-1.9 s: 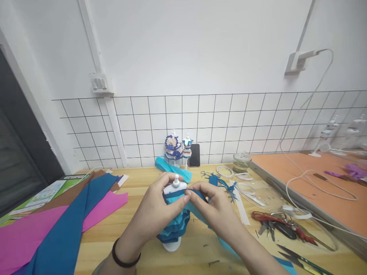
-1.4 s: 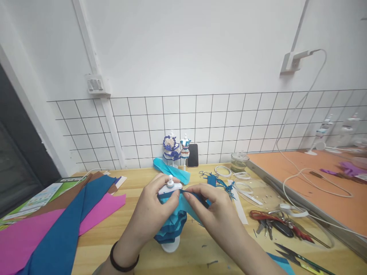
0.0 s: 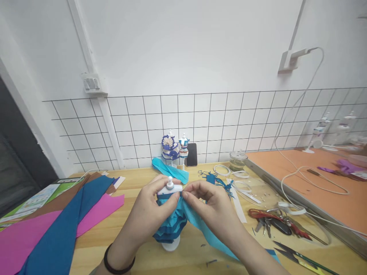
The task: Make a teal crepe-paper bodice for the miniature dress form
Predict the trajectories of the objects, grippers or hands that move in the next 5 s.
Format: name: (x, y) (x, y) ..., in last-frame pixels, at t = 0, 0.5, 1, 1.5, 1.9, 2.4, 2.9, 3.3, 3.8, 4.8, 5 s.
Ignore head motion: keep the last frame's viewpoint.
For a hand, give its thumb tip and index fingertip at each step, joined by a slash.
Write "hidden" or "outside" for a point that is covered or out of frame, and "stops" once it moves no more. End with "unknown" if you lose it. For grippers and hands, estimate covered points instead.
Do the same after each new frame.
miniature dress form with teal ruffled dress: (170, 217) (169, 218) (170, 218) (170, 218) (171, 218) (170, 220) (171, 221) (173, 226) (176, 227) (182, 225) (183, 225)
teal crepe strip with dark blue edge: (210, 234) (209, 234) (213, 237) (215, 240) (212, 236) (213, 234) (200, 221) (196, 220) (218, 234) (192, 216) (192, 215)
left hand: (178, 191)/(184, 185) (177, 193)/(183, 191) (177, 192)/(185, 184) (177, 193)/(184, 181) (180, 196)/(183, 177) (176, 197)/(178, 179) (169, 203)/(173, 178) (171, 213)/(178, 183) (171, 213)/(175, 169) (172, 186)/(181, 182) (182, 201)/(181, 180)
right hand: (185, 193)/(183, 196) (185, 195)/(182, 198) (183, 197)/(181, 196) (181, 195)/(185, 197) (182, 198)/(183, 185) (183, 207)/(179, 199) (184, 201)/(184, 207) (182, 204)/(181, 208) (186, 206)/(179, 206) (185, 203)/(180, 205) (186, 199)/(182, 202)

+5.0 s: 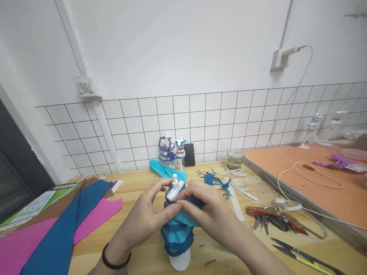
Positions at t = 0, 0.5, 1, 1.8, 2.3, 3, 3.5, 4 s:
miniature dress form with teal ruffled dress: (178, 227) (176, 226) (175, 225) (175, 223) (175, 223) (175, 224) (173, 223) (155, 223)
teal crepe strip with dark blue edge: (187, 217) (185, 211) (185, 208) (187, 208) (192, 211) (187, 208) (188, 203) (179, 189)
left hand: (177, 203)/(176, 182) (174, 198)/(176, 180) (173, 197)/(176, 180) (173, 197)/(177, 181) (172, 198)/(176, 182) (171, 196)/(176, 186) (170, 193)/(173, 184) (153, 181)/(154, 176)
right hand: (181, 201)/(177, 204) (181, 198)/(179, 195) (185, 196)/(181, 198) (183, 194)/(182, 194) (184, 192)/(182, 194) (183, 195)/(180, 195) (185, 192)/(178, 190) (179, 202)/(171, 179)

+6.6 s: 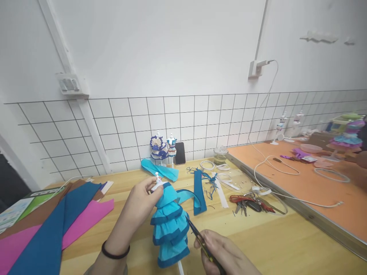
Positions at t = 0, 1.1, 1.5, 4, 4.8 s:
miniature dress form with teal ruffled dress: (170, 225) (176, 235) (178, 237) (174, 219) (189, 208)
teal crepe strip with dark blue edge: (187, 196) (186, 202) (190, 207) (198, 255) (210, 236)
black and yellow thread snips: (205, 246) (209, 214) (197, 189) (235, 255) (234, 194)
left hand: (164, 184)/(167, 181) (175, 193)/(179, 192) (181, 203)/(186, 200) (196, 222)/(201, 192) (195, 196)/(193, 211)
right hand: (202, 225)/(194, 241) (200, 216)/(202, 220) (190, 198)/(186, 196) (217, 237)/(212, 236) (219, 197)/(223, 211)

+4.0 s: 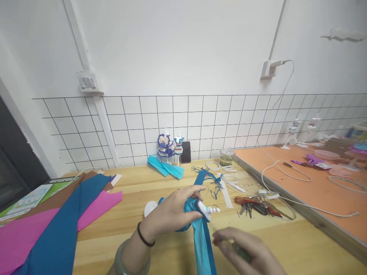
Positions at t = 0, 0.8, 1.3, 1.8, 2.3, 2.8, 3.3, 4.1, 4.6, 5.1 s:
miniature dress form with teal ruffled dress: (181, 212) (195, 203) (198, 193) (200, 192) (180, 188) (170, 192) (171, 194) (172, 210) (178, 189) (175, 199)
teal crepe strip with dark blue edge: (203, 246) (214, 231) (215, 231) (217, 238) (196, 235) (181, 240) (187, 238) (193, 246) (192, 240) (192, 238)
black and yellow thread snips: (240, 250) (240, 194) (248, 206) (246, 209) (222, 197) (208, 208) (213, 204) (209, 205) (216, 198) (216, 193)
left hand: (201, 216)/(208, 189) (202, 192)/(199, 206) (225, 216)/(221, 230) (208, 219)/(215, 233) (207, 225)/(204, 221) (195, 212)/(196, 210) (192, 215)/(198, 212) (197, 229)/(201, 222) (189, 213)/(200, 217) (192, 216)/(201, 218)
right hand: (222, 232)/(217, 231) (225, 195)/(228, 209) (233, 207)/(232, 216) (235, 209)/(230, 219) (212, 201)/(210, 208) (200, 212)/(199, 217) (202, 208)/(207, 213) (201, 213)/(206, 214) (206, 202)/(209, 211) (206, 200)/(210, 206)

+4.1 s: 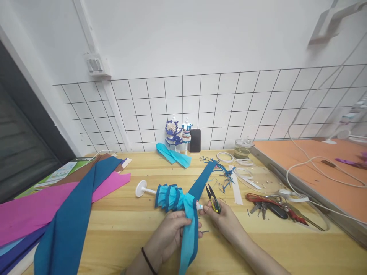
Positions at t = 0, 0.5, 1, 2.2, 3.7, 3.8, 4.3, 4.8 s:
miniature dress form with teal ruffled dress: (172, 198) (179, 178) (174, 188) (186, 187) (193, 186) (193, 186) (191, 188) (190, 189)
teal crepe strip with dark blue edge: (189, 236) (188, 231) (188, 229) hidden (159, 227) (159, 227) (156, 230) (155, 233)
black and yellow thread snips: (213, 199) (221, 192) (221, 188) hidden (191, 158) (191, 158) (188, 160) (191, 162)
left hand: (195, 221)/(201, 214) (188, 204)/(200, 209) (190, 207)/(201, 211) (179, 178)/(176, 157) (185, 167)/(193, 167) (185, 167)/(191, 169) (182, 168)/(188, 172) (183, 168)/(189, 171)
right hand: (202, 205)/(208, 207) (209, 196)/(211, 205) (208, 193)/(213, 200) (182, 146)/(183, 145) (198, 158)/(203, 153) (197, 160)/(201, 154) (196, 162)/(200, 155) (197, 163)/(202, 155)

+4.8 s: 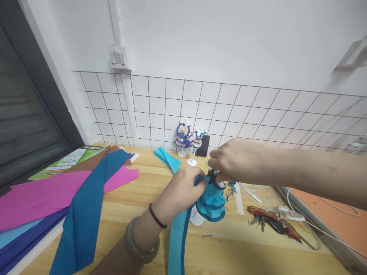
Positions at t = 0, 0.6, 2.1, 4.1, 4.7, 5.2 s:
miniature dress form with teal ruffled dress: (210, 201) (211, 201) (211, 202) (206, 199) (211, 198) (218, 200)
teal crepe strip with dark blue edge: (178, 236) (177, 235) (174, 238) (170, 227) stops
black and yellow thread snips: (212, 175) (214, 176) (212, 178) (247, 201) (269, 235) (269, 235)
left hand: (205, 180)/(209, 183) (205, 180)/(211, 184) (204, 180)/(211, 181) (175, 194)/(179, 175) (216, 197)/(208, 173) (211, 193)/(205, 176)
right hand: (219, 178)/(224, 171) (220, 178)/(225, 172) (218, 180)/(222, 175) (250, 211)/(244, 208) (233, 184)/(222, 174) (236, 162)/(228, 173)

